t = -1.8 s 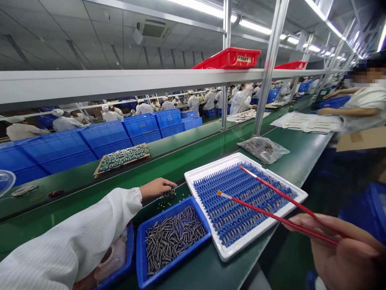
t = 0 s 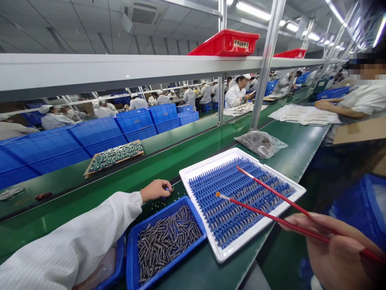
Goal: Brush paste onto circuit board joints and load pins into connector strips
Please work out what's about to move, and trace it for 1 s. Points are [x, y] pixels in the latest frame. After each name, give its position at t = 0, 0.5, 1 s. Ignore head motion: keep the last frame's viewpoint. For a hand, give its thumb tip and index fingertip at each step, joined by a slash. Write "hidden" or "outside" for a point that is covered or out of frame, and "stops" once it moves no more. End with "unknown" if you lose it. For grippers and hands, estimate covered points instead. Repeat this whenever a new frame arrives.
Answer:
long red paintbrush: [302, 210] [297, 209] [275, 202]
red flat-tipped paintbrush: [274, 218] [273, 217] [257, 205]
left hand: [173, 191]/[172, 191] [174, 183]/[172, 185] [172, 180]/[174, 180]
right hand: [344, 242]/[315, 221] [329, 234]/[304, 218] [279, 213]/[267, 207]

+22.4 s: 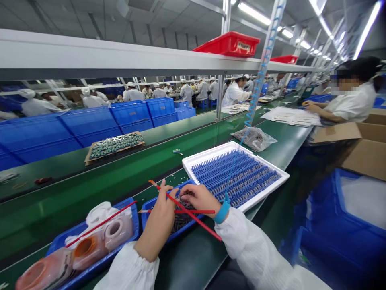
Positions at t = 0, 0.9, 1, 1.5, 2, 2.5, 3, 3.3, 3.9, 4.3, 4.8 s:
long red paintbrush: [184, 209] [190, 214] [189, 217] [190, 222] [190, 220] [197, 214] [198, 213] [197, 213] [195, 219] stops
red flat-tipped paintbrush: [178, 212] [182, 212] [185, 213] [187, 216] [187, 216] [192, 212] [193, 212] [195, 213] stops
handful of metal pins: [180, 196] [180, 197] [180, 198] [182, 198] [177, 198] [186, 193] [188, 193] [188, 193] [184, 196] [186, 191] [187, 192]
small metal pin: hidden hidden hidden [185, 198] [192, 191] [210, 183] [205, 186] [203, 184] hidden hidden hidden
small metal pin: hidden hidden hidden hidden hidden hidden hidden hidden [188, 190] [208, 184] [207, 186]
left hand: [167, 202]/[179, 190] [174, 199]/[180, 197] [176, 199]/[182, 198] [178, 199]/[183, 200] [178, 197]/[180, 197] [184, 195]/[186, 192] [186, 194]/[187, 193] [187, 194]/[187, 193] [184, 195]/[187, 194] stops
right hand: [178, 197]/[178, 198] [183, 199]/[183, 193] [183, 199]/[184, 195] [188, 199]/[183, 199] [199, 188]/[194, 188] [210, 180]/[210, 182] [205, 185]/[205, 187] [206, 183]/[202, 184] [195, 186]/[191, 188] [209, 182]/[208, 184] [208, 185]/[207, 186]

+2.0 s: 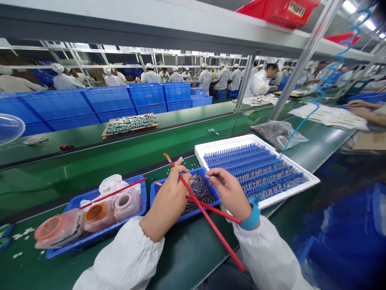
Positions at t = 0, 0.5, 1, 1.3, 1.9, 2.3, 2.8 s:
long red paintbrush: [201, 207] [209, 202] [209, 201] [209, 201] [207, 206] stops
red flat-tipped paintbrush: [198, 202] [204, 199] [205, 199] [206, 200] [208, 200] stops
handful of metal pins: [189, 181] [199, 177] [200, 178] [200, 178] [196, 180] [200, 176] [200, 177]
small metal pin: [206, 176] [223, 173] [216, 176] [215, 173] hidden hidden hidden
small metal pin: hidden hidden hidden hidden [202, 175] [219, 174] [218, 176]
left hand: [189, 181]/[192, 181] [197, 179]/[199, 177] [198, 179]/[199, 178] [199, 179]/[199, 178] [197, 179]/[199, 179] stops
right hand: [215, 175]/[209, 174] [223, 170]/[223, 172] [217, 175]/[216, 176] [218, 172]/[214, 173] [210, 172]/[206, 173] [221, 172]/[220, 174] [220, 175]/[218, 176]

